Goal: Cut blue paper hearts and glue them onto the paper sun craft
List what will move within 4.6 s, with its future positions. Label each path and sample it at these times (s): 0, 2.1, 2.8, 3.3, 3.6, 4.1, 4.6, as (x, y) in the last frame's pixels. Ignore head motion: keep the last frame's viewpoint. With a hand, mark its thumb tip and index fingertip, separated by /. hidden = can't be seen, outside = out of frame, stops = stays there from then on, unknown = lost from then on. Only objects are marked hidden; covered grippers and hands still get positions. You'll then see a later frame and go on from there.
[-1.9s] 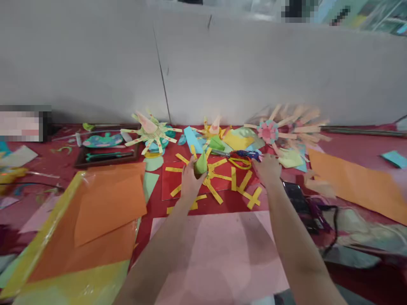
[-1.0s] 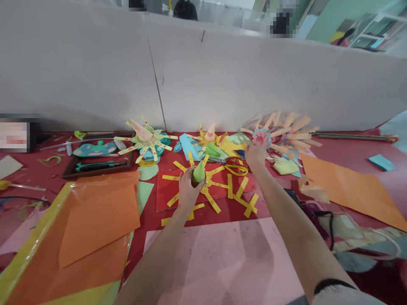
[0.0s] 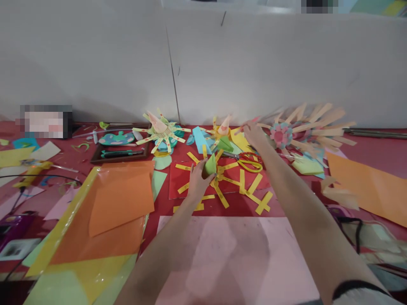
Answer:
yellow paper sun with green cone: (210, 171) (255, 158) (262, 155) (232, 139) (212, 128) (208, 143) (241, 146)
pink pen: (250, 123) hidden (289, 175) (260, 150) (242, 135) (223, 140) (255, 149)
left hand: (214, 173)/(209, 158) (220, 178)/(211, 162) (217, 186)/(214, 172) (211, 182)/(211, 172) stops
right hand: (244, 130)/(242, 128) (262, 168)/(269, 165) (278, 164)/(287, 168) unknown

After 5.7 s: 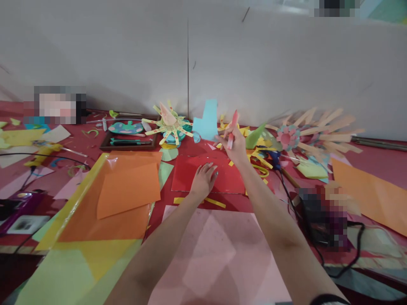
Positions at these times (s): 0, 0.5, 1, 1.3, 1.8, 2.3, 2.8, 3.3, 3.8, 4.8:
light blue paper offcut: (207, 122) (216, 157) (239, 178) (227, 166) (223, 158) (234, 161) (229, 174) (238, 170) (245, 180) (247, 182)
pink pen: (233, 128) (246, 166) (243, 167) (242, 168) (253, 165) (263, 167) (257, 167) (271, 166) (270, 168) (276, 180)
left hand: (216, 172)/(217, 167) (213, 165)/(217, 160) (224, 178)/(223, 159) (229, 182)/(221, 164) (202, 159)/(201, 159) (203, 159)/(200, 157) (213, 165)/(209, 164) (208, 163)/(206, 160) (229, 184)/(229, 171) (235, 196)/(230, 180)
right hand: (216, 136)/(225, 138) (235, 169)/(240, 171) (237, 176)/(237, 169) (234, 180)/(234, 175) (237, 171)/(245, 169) (249, 174)/(257, 172) (243, 171)/(253, 171) (255, 166)/(263, 168) (256, 173)/(262, 176) (257, 189)/(267, 186)

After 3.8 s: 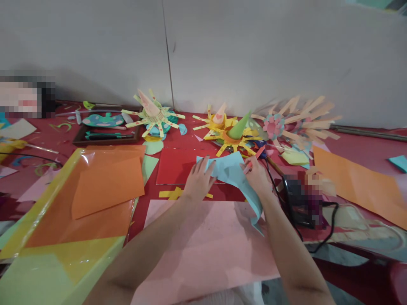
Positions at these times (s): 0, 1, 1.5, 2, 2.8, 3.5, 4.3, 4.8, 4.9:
pink pen: (254, 158) (260, 168) (269, 160) (212, 158) (220, 162) stops
left hand: (215, 175)/(215, 162) (222, 187)/(217, 172) (219, 185)/(215, 171) (214, 183)/(212, 173) (205, 187)/(204, 172) stops
right hand: (241, 163)/(247, 165) (242, 178)/(251, 175) (253, 156)/(261, 160) (210, 151)/(209, 156) (209, 154)/(211, 163) stops

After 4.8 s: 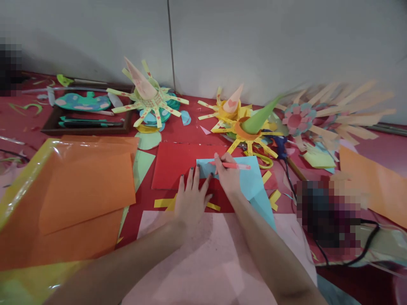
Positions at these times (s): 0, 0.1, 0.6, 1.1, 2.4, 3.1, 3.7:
pink pen: (231, 166) (230, 166) (230, 168) (231, 168) (229, 168) (223, 170) (225, 169)
left hand: (210, 192)/(209, 174) (210, 192)/(209, 174) (210, 193)/(210, 174) (204, 179)/(202, 164) (197, 172)/(198, 158) stops
right hand: (216, 154)/(221, 167) (216, 154)/(221, 167) (217, 156)/(222, 168) (219, 159)/(223, 167) (215, 156)/(218, 170) (207, 160)/(211, 172) (210, 161)/(216, 172)

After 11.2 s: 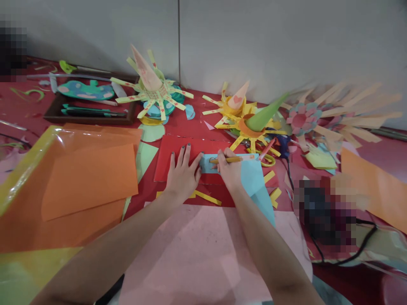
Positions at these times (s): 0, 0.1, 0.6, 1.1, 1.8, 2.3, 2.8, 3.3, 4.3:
orange-yellow pen: (233, 159) (233, 159) (230, 160) (228, 160) (229, 159) (230, 158) (234, 157) (234, 159) (249, 157)
right hand: (217, 150)/(223, 161) (218, 150)/(223, 161) (215, 149)/(220, 162) (212, 150)/(218, 163) (214, 153)/(221, 163) (216, 155)/(223, 162) (222, 152)/(228, 161) (221, 147)/(223, 161) (247, 141)/(239, 149)

